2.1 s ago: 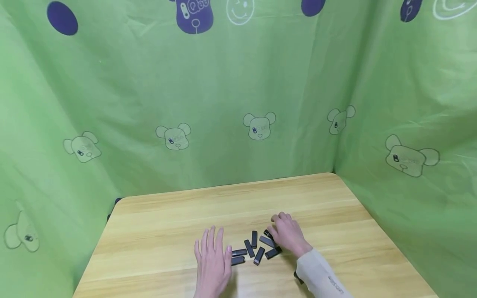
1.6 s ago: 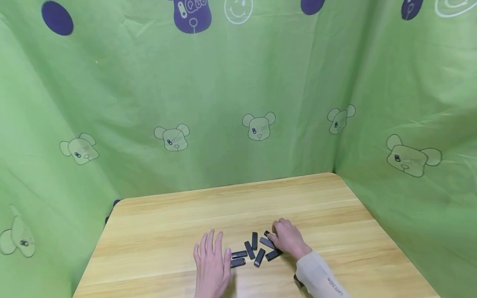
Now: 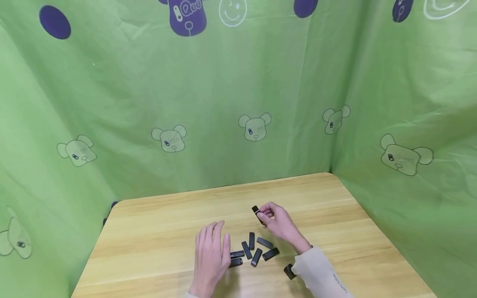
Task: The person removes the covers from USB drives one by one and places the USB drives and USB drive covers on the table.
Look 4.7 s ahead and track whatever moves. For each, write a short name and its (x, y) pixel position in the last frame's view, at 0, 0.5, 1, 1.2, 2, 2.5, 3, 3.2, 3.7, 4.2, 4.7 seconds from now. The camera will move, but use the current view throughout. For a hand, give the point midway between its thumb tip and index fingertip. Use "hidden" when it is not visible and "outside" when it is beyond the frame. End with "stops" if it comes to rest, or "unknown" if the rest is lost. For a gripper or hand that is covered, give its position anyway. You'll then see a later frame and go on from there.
black USB drive: (260, 217) (254, 216) (248, 222) (246, 225) (244, 232) (245, 230) (254, 226) (257, 221) (270, 206) (256, 214) (239, 221)
small black USB cap: (255, 209) (249, 207) (243, 213) (241, 216) (238, 222) (239, 221) (205, 212) (193, 208) (199, 209) (211, 208) (223, 207)
left hand: (237, 227) (244, 219) (249, 215) (250, 216) (253, 220) (254, 221) unknown
right hand: (270, 213) (264, 211) (258, 218) (256, 221) (252, 229) (253, 232) (264, 230) (266, 222) (279, 203) (264, 211) (249, 221)

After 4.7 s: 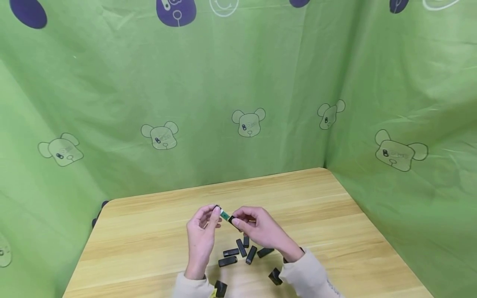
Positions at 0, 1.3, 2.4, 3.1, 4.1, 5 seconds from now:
black USB drive: (233, 221) (231, 222) (233, 226) (235, 229) (266, 231) (268, 182)
small black USB cap: (217, 208) (225, 216) hidden hidden (196, 215) (203, 223)
left hand: (230, 206) (236, 213) (241, 222) (241, 228) (208, 214) (219, 217)
right hand: (243, 221) (240, 220) (240, 229) (243, 232) (268, 226) (279, 179)

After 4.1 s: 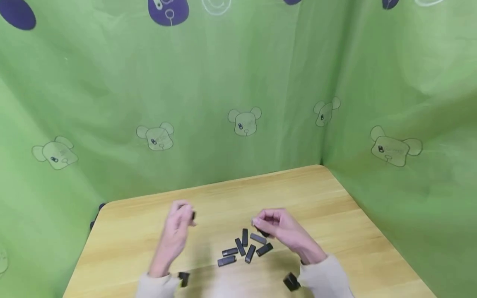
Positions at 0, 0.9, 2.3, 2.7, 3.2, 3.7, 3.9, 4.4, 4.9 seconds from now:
black USB drive: (262, 230) (265, 180) (278, 195) stops
small black USB cap: (193, 215) (200, 223) (202, 222) (204, 222) (199, 216) (195, 207) stops
left hand: (205, 214) (217, 217) (217, 221) (220, 221) (215, 214) (210, 206) stops
right hand: (266, 225) (276, 177) (289, 194) (290, 195) (291, 193) (295, 190) (291, 187) (277, 202) (280, 214)

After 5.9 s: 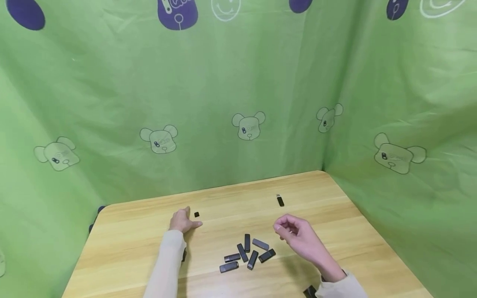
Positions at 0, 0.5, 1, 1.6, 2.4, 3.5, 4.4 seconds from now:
black USB drive: (268, 255) (268, 255) (268, 255) (268, 255) (263, 248) (261, 226) (254, 238)
small black USB cap: (262, 258) (262, 258) (262, 258) (262, 258) (258, 249) (252, 229) (248, 238)
left hand: (207, 214) (207, 215) (207, 213) (207, 210) (207, 211) (251, 226) (263, 235)
right hand: (286, 226) (286, 231) (281, 230) (272, 245) (276, 248) (271, 228) (263, 238)

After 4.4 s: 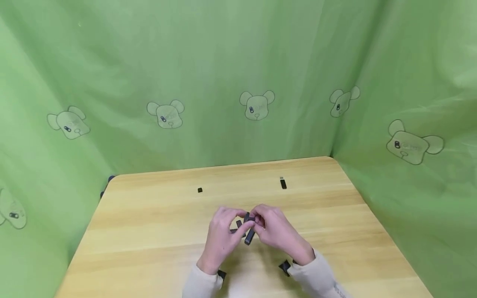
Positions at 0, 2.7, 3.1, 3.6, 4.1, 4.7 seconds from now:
black USB drive: (253, 219) (263, 227) (268, 218) (272, 189) (278, 171) (277, 183)
small black USB cap: (247, 219) hidden (190, 199) hidden hidden hidden
left hand: (262, 217) (195, 196) (207, 197) (209, 198) (208, 201) (211, 203)
right hand: (263, 220) (272, 231) (276, 220) (282, 188) (289, 172) (288, 185)

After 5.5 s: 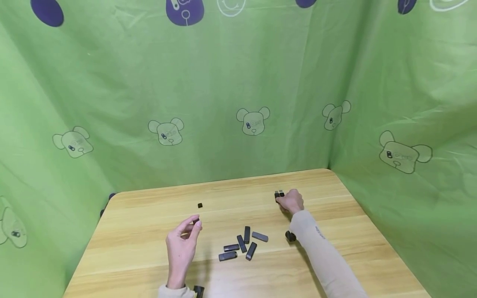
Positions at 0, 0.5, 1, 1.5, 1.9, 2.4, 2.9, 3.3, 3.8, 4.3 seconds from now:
small black USB cap: (197, 220) (196, 221) (192, 207) (200, 196) (204, 194) (208, 198) (208, 205) (206, 206) stops
left hand: (212, 217) (212, 218) (208, 205) (216, 196) (219, 194) (222, 198) (222, 202) (220, 204) (219, 204) (216, 199)
right hand: (290, 201) (290, 198) (288, 186) (286, 199) (283, 210) (281, 222) (284, 223) (283, 226) (282, 227) (272, 232)

